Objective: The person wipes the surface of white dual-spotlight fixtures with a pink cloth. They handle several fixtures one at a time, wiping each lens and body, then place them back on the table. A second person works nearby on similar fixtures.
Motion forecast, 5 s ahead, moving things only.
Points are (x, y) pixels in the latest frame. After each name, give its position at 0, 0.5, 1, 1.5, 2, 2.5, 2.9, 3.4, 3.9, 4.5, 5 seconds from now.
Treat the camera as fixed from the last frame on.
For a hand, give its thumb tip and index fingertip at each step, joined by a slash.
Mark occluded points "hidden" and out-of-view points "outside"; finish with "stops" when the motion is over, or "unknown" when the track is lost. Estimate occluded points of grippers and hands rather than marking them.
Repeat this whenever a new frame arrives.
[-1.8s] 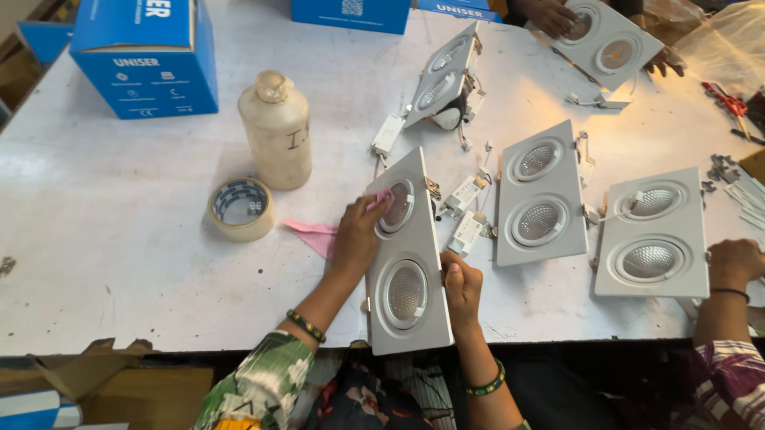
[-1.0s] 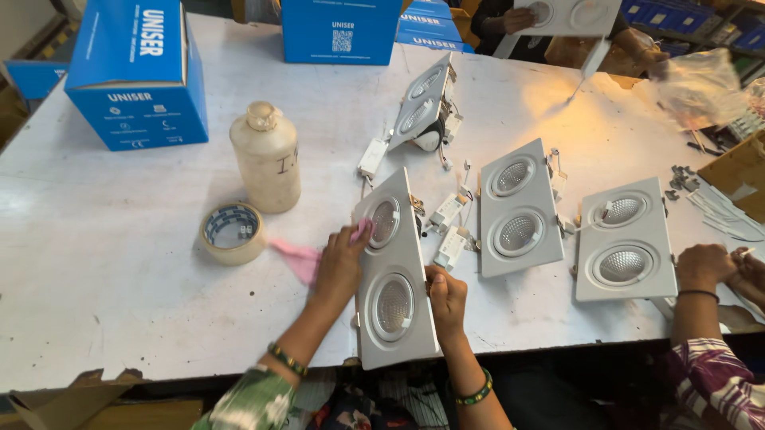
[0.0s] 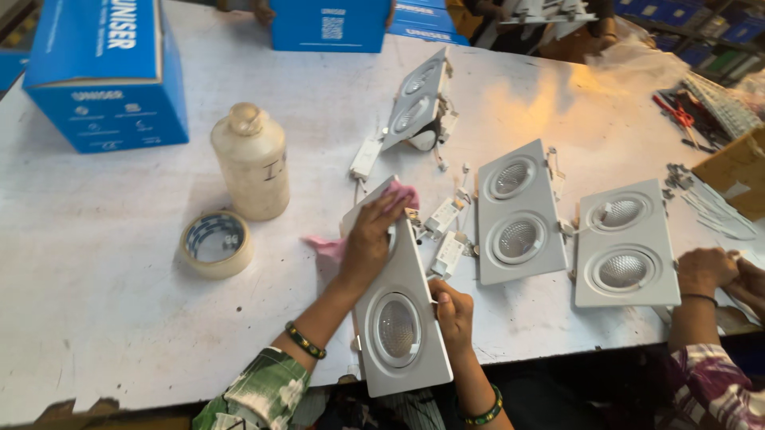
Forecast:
pink cloth: (388, 203) (319, 232) (335, 232) (393, 200) (348, 205) (370, 261) (388, 236) (392, 206) (323, 245) (377, 216) (376, 219)
white dual-spotlight fixture: (393, 287) (383, 283) (380, 278) (381, 286) (381, 278) (384, 273) (389, 276) (393, 273) stops
left hand: (379, 222)/(407, 192) (344, 236)/(355, 198) (336, 256)/(352, 222) (374, 223)/(403, 197) (343, 232)/(361, 193) (354, 290)/(377, 256) (384, 252)/(398, 230) (392, 194)/(401, 190) (369, 221)/(370, 219) (370, 233)/(388, 208) (382, 225)/(395, 215)
right hand: (443, 291)/(419, 296) (431, 287)/(410, 292) (422, 285)/(404, 287) (422, 297)/(403, 295) (422, 288)/(402, 285) (430, 286)/(409, 282) (437, 288)/(416, 287) (448, 286)/(427, 285) (451, 286)/(428, 280) stops

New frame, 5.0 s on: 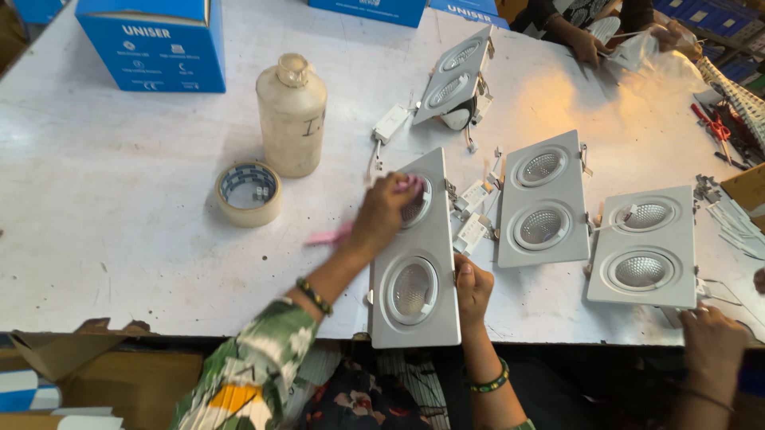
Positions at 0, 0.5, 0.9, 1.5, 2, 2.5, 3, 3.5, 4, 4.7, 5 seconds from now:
pink cloth: (400, 191) (387, 185) (418, 160) (333, 230) (411, 175) (389, 206) (371, 224) (407, 189) (382, 240) (340, 288) (388, 249)
left hand: (406, 198)/(420, 190) (384, 188)/(400, 175) (416, 165)/(434, 162) (365, 225)/(381, 217) (402, 175)/(420, 169) (392, 238)/(402, 229) (357, 206)/(382, 197) (412, 207)/(424, 176) (402, 244)/(420, 229) (369, 301)/(378, 296) (410, 258)/(419, 256)
right hand: (466, 263)/(445, 255) (464, 266)/(440, 262) (462, 266)/(440, 263) (462, 264)/(440, 261) (462, 261)/(440, 255) (456, 269)/(432, 266) (452, 267)/(429, 265) (446, 267)/(425, 264) (448, 267)/(428, 264) (459, 269)/(433, 268) (456, 270)/(432, 271)

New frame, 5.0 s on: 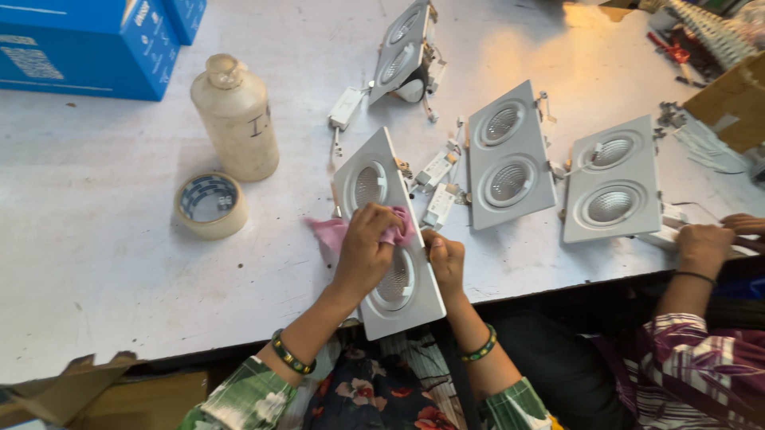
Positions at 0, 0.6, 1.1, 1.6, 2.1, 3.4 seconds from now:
pink cloth: (365, 231) (359, 246) (386, 267) (322, 248) (390, 257) (424, 292)
left hand: (389, 235)/(396, 232) (376, 265)/(377, 250) (393, 276)/(393, 263) (345, 252)/(351, 244) (409, 291)/(412, 290) (422, 305)/(435, 295)
right hand: (436, 239)/(414, 244) (441, 238)/(415, 244) (427, 234)/(407, 239) (429, 233)/(404, 237) (435, 233)/(409, 242) (427, 227)/(400, 237)

